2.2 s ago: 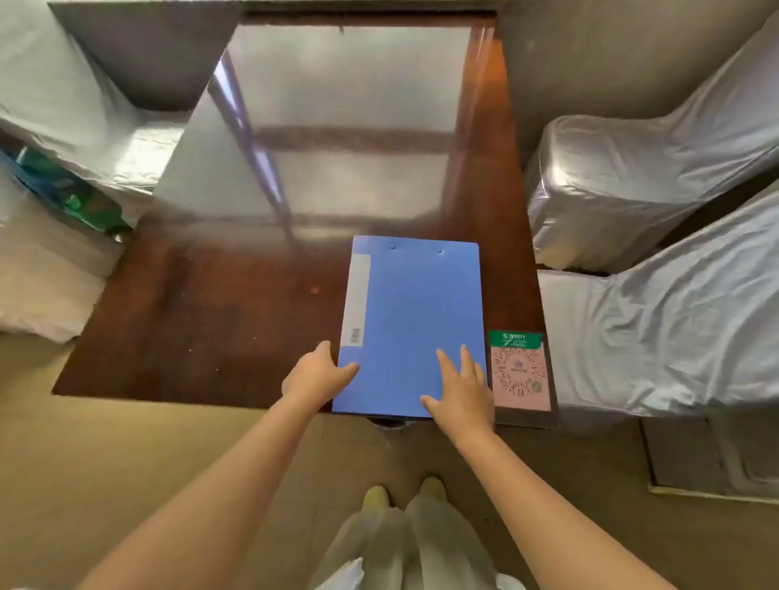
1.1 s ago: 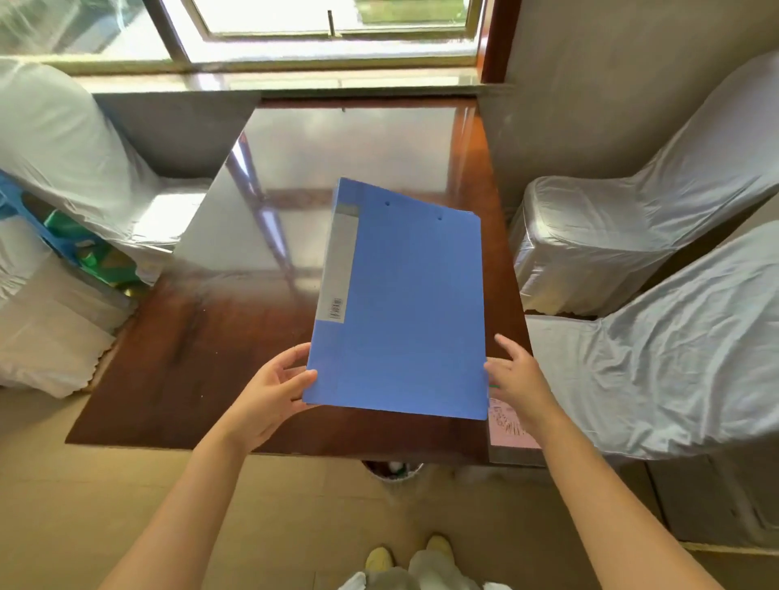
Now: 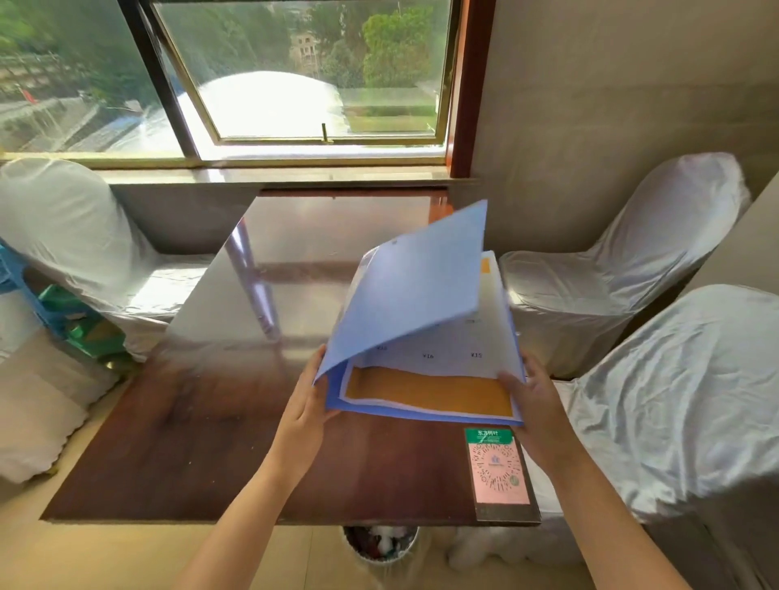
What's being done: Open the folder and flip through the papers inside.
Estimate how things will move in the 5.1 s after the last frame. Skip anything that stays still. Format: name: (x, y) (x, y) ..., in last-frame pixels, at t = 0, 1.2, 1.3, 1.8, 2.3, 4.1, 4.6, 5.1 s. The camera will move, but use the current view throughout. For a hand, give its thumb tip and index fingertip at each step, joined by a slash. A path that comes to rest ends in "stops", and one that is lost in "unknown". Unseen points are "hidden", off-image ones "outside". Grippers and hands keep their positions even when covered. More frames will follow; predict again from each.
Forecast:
blue plastic folder: (416, 322) (344, 314) (341, 313) (342, 314) (336, 307) (370, 292) (372, 289) (363, 281)
clipped drink menu papers: (436, 359) (443, 311) (438, 308) (393, 301) (380, 302) (412, 275) (415, 284) (389, 276)
left hand: (325, 369)/(332, 343) (327, 414)/(321, 377) (325, 414)/(323, 381) (334, 414)/(345, 383) (327, 418)/(323, 378) (372, 394)/(366, 359) (372, 395)/(365, 359) (347, 391)/(348, 363)
right hand: (496, 367)/(495, 344) (496, 356)/(509, 321) (486, 344)/(508, 317) (306, 406)/(312, 343) (490, 357)/(516, 302) (429, 364)/(429, 352) (476, 341)/(471, 303) (560, 360)/(554, 299)

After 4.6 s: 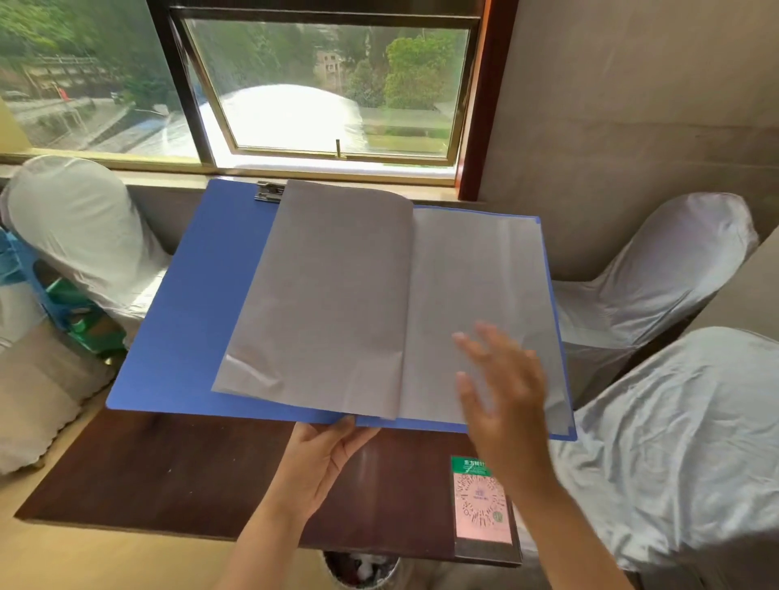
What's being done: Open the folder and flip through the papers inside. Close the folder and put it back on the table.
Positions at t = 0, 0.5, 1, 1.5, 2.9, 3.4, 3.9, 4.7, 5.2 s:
blue plastic folder: (363, 310) (353, 303) (346, 302) (348, 303) (343, 297) (342, 301) (342, 306) (403, 310) (389, 356)
clipped drink menu papers: (405, 309) (379, 300) (381, 296) (383, 298) (369, 295) (364, 303) (359, 312) hidden hidden
left hand: (353, 419)/(350, 381) (328, 413)/(331, 384) (330, 411)/(333, 379) (332, 413)/(328, 372) (311, 409)/(308, 361) unknown
right hand: (460, 372)/(457, 334) (543, 399)/(541, 335) (539, 365)/(537, 356) (421, 339)/(418, 305) (524, 364)/(534, 314) unknown

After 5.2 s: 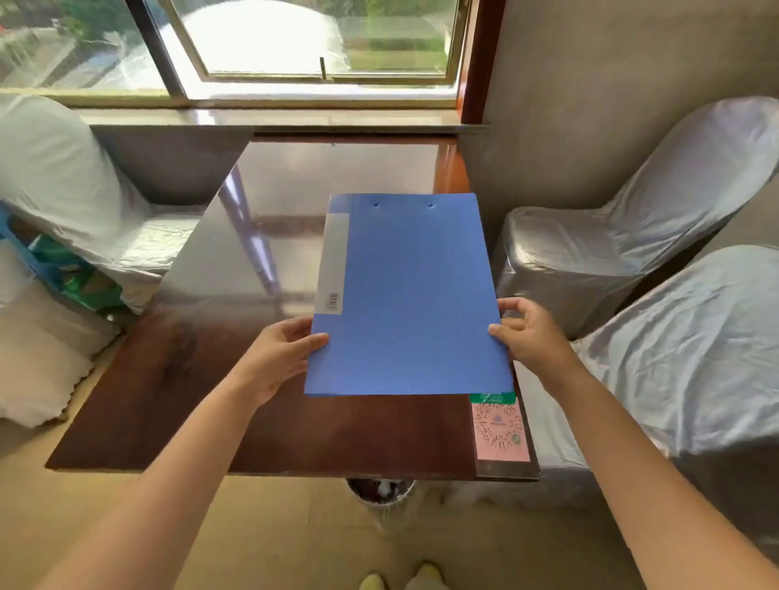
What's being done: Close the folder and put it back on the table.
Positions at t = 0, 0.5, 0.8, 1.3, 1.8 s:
blue plastic folder: (405, 292) (396, 380) stops
left hand: (327, 337)/(335, 317) (336, 417)/(341, 400) (339, 414)/(340, 396) (366, 478)/(375, 426) (361, 481)/(373, 439)
right hand: (487, 324)/(489, 308) (459, 407)/(462, 396) (459, 407)/(466, 401) (424, 473)/(422, 417) (432, 474)/(428, 428)

